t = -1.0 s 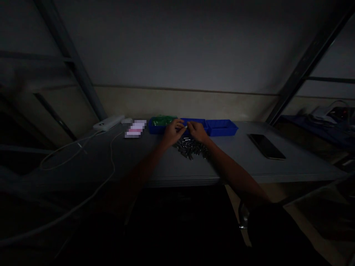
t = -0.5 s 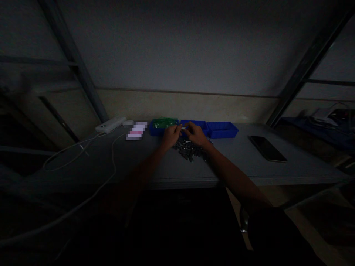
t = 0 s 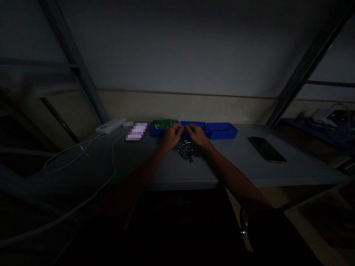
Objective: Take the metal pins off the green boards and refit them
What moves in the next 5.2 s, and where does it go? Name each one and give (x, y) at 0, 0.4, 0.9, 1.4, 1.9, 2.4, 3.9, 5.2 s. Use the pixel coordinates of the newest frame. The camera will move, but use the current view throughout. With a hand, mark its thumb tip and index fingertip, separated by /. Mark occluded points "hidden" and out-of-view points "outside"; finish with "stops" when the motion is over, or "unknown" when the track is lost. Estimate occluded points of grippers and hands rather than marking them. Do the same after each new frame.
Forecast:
small metal pin: (184, 128) (185, 128) (183, 128) (201, 126) hidden hidden hidden hidden
left hand: (183, 128)/(183, 128) (184, 128)/(183, 126) (181, 126)/(181, 130) (182, 136)/(184, 138) (179, 142)/(182, 143) (180, 141)/(182, 143) (180, 129)/(182, 131) (179, 125)/(181, 127)
right hand: (185, 126)/(185, 131) (187, 125)/(188, 132) (184, 128)/(185, 127) (198, 124)/(200, 125) (196, 124)/(198, 126) (185, 131)/(185, 132) (183, 134)/(185, 134) (182, 132)/(181, 131)

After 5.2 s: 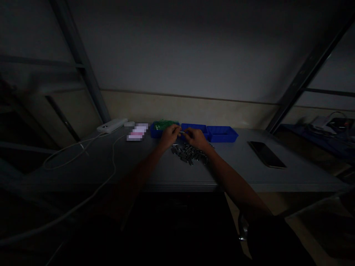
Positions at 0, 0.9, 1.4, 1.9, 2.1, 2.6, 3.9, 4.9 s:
right hand: (183, 135)/(182, 134) (185, 131)/(185, 128) (187, 128)/(186, 132) (184, 132)/(185, 127) (185, 131)/(184, 130) (186, 128)/(187, 135) (186, 129)/(185, 132) (185, 130)/(185, 132)

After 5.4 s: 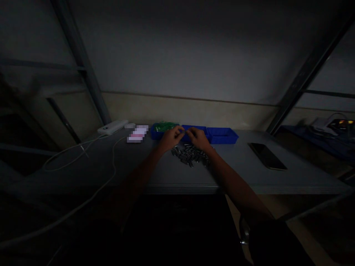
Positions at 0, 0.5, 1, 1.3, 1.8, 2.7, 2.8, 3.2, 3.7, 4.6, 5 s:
left hand: (184, 134)/(185, 131) (183, 134)/(183, 135) (183, 133)/(183, 133) (183, 134)/(184, 131) (183, 134)/(184, 132) (185, 134)/(185, 131) (184, 134)/(184, 132) (183, 133)/(184, 136) (183, 133)/(184, 132) (178, 143)/(181, 144) (177, 147)/(181, 147)
right hand: (186, 131)/(186, 134) (185, 134)/(185, 134) (185, 134)/(185, 131) (186, 132)/(187, 134) (185, 133)/(186, 131) (187, 130)/(187, 135) (186, 130)/(187, 135) (185, 135)/(185, 133) (186, 131)/(186, 138) (193, 131)/(195, 131) (193, 133)/(194, 132)

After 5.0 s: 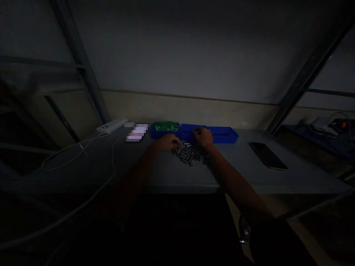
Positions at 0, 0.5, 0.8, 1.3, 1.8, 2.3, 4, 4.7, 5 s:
small metal pin: hidden hidden (181, 140) (183, 136) (184, 133) (183, 133) (184, 136) (184, 134) (184, 133)
left hand: (177, 146)/(180, 146) (179, 146)/(181, 145) (180, 140)/(180, 141) (181, 133)/(180, 138) (182, 135)/(183, 132) (180, 131)/(180, 135) (182, 136)/(186, 134) (182, 132)/(181, 140) (183, 135)/(184, 132)
right hand: (193, 132)/(194, 131) (194, 132)/(195, 132) (189, 133)/(189, 133) (183, 139)/(183, 135) (183, 134)/(185, 138) (184, 136)/(184, 133) (183, 136)/(188, 140) (184, 136)/(184, 134) (185, 133)/(184, 136)

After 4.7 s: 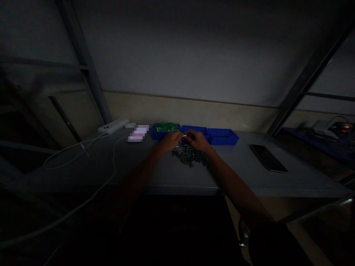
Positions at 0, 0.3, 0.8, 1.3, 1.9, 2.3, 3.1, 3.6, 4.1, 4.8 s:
left hand: (182, 134)/(181, 141) (183, 137)/(184, 134) (182, 134)/(183, 136) (182, 134)/(183, 134) stops

